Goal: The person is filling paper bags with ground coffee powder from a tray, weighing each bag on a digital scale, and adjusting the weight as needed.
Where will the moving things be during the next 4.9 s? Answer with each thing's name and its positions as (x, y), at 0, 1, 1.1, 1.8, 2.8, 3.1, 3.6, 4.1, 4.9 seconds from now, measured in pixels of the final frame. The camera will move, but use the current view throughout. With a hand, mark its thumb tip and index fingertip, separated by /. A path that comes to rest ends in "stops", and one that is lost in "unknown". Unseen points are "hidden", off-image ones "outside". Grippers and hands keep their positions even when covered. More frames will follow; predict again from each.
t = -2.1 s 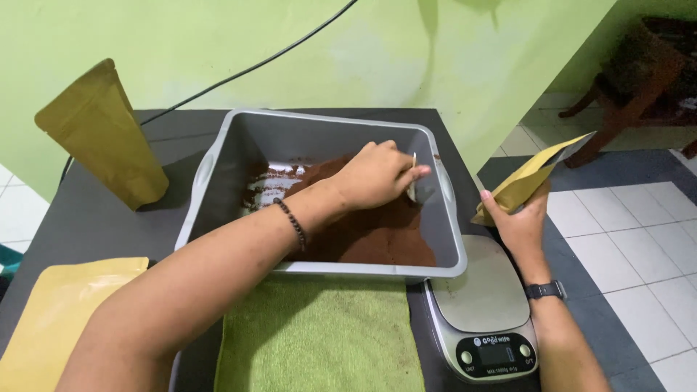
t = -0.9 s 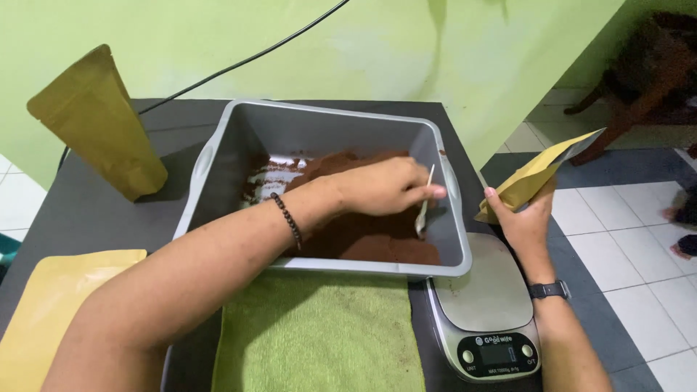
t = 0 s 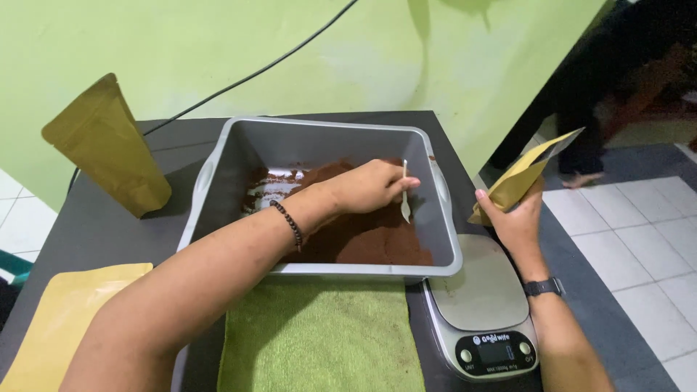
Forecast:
white plastic spoon: (405, 193) (404, 170) (402, 164) (380, 152) (366, 146) (367, 141) (367, 140) (371, 163) (383, 166)
yellow-brown paper pouch: (523, 174) (524, 177) (531, 178) (520, 236) (514, 253) (514, 253) (514, 253) (515, 240) (541, 166)
left hand: (417, 179)/(402, 200) (410, 167)/(396, 172) (404, 156)/(393, 163) (389, 147)/(377, 156) (377, 130)/(353, 151) (376, 126)/(353, 147) (371, 138)/(353, 158) (381, 153)/(364, 174) (392, 155)/(376, 172)
right hand: (474, 192)/(531, 171) (476, 193)/(532, 171) (486, 192)/(538, 167) (460, 285)/(506, 228) (339, 317)/(264, 316) (314, 278)/(254, 295) (536, 350)/(602, 321) (462, 313)/(548, 232) (482, 184)/(533, 156)

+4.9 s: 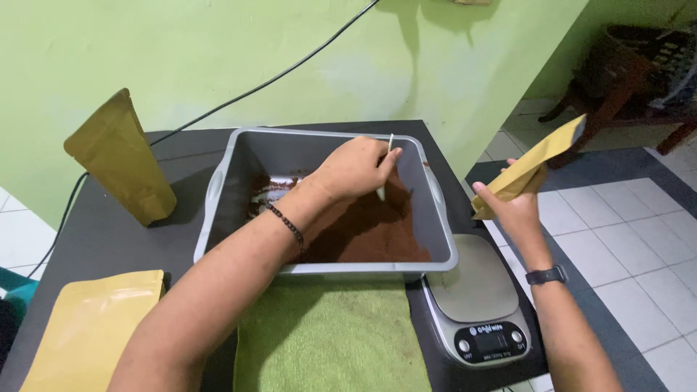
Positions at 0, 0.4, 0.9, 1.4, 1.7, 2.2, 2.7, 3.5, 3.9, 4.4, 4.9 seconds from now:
white plastic spoon: (386, 169) (383, 179) (379, 188) (409, 206) (407, 201) (404, 187) (405, 173) (397, 170) (392, 168) (384, 147) (394, 159)
yellow-brown paper pouch: (528, 168) (498, 168) (489, 171) stops
left hand: (394, 158)/(378, 175) (397, 160)/(376, 180) (397, 171)/(378, 192) (420, 190)/(414, 208) (417, 187)/(413, 200) (412, 168)/(406, 185) (415, 169)/(401, 183) (402, 163)/(395, 175) (395, 162)/(386, 168) (387, 151)/(378, 157) (402, 160)/(387, 171)
right hand: (475, 185)/(521, 159) (453, 196)/(489, 162) (450, 204)/(488, 168) (449, 203)/(482, 172) (449, 204)/(470, 176) (448, 207)/(466, 180) stops

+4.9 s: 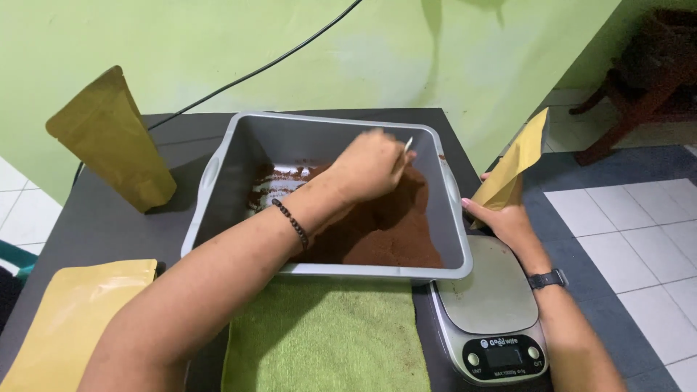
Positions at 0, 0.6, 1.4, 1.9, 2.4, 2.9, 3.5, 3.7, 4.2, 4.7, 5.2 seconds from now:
white plastic spoon: (404, 151) (412, 165) (418, 158) (406, 161) (404, 166) (400, 139) (397, 158) (401, 158) (406, 165) (411, 171) (415, 170)
left hand: (413, 152)/(396, 165) (428, 152)/(410, 174) (430, 158)/(413, 173) (415, 149)/(403, 167) (411, 167)/(403, 172) (401, 154)/(390, 159) (405, 146)/(401, 158) (407, 154)/(405, 164) (414, 150)/(410, 164) (420, 152)/(416, 172) (427, 165)/(415, 181)

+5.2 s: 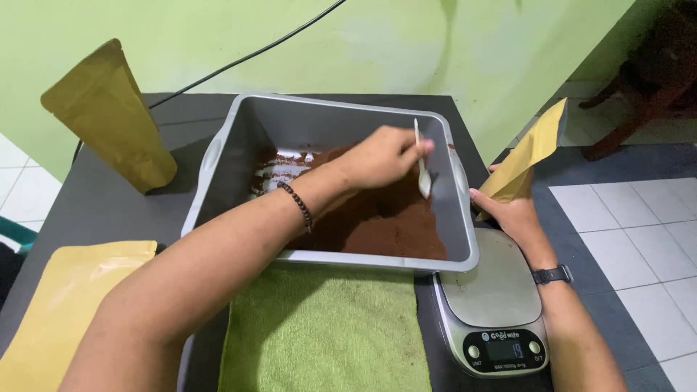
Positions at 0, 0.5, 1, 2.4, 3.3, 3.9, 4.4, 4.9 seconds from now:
white plastic spoon: (420, 161) (413, 158) (411, 155) hidden (414, 174) (409, 179) (411, 173) (411, 169)
left hand: (434, 156)/(420, 172) (425, 142)/(417, 156) (423, 153)/(419, 154) (419, 184)/(418, 182) (415, 180)/(419, 184) (418, 179)/(414, 183) (412, 176)/(414, 176) (411, 171)/(410, 172)

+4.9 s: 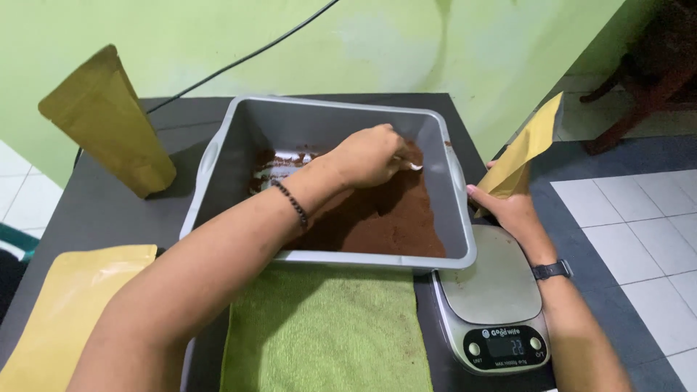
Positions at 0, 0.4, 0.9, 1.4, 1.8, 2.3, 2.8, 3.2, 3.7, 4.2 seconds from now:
white plastic spoon: (408, 164) (412, 150) (406, 155) (408, 154) (410, 151) (411, 166) (414, 174) (420, 180) (414, 198) (420, 208)
left hand: (409, 166)/(408, 168) (407, 165)/(406, 164) (402, 161)/(398, 163) (400, 162)/(401, 161) (404, 162)/(402, 162) (409, 170)/(407, 167) (408, 178)/(403, 173) (406, 192)/(399, 182) (405, 202)/(393, 195) (412, 217)/(391, 220)

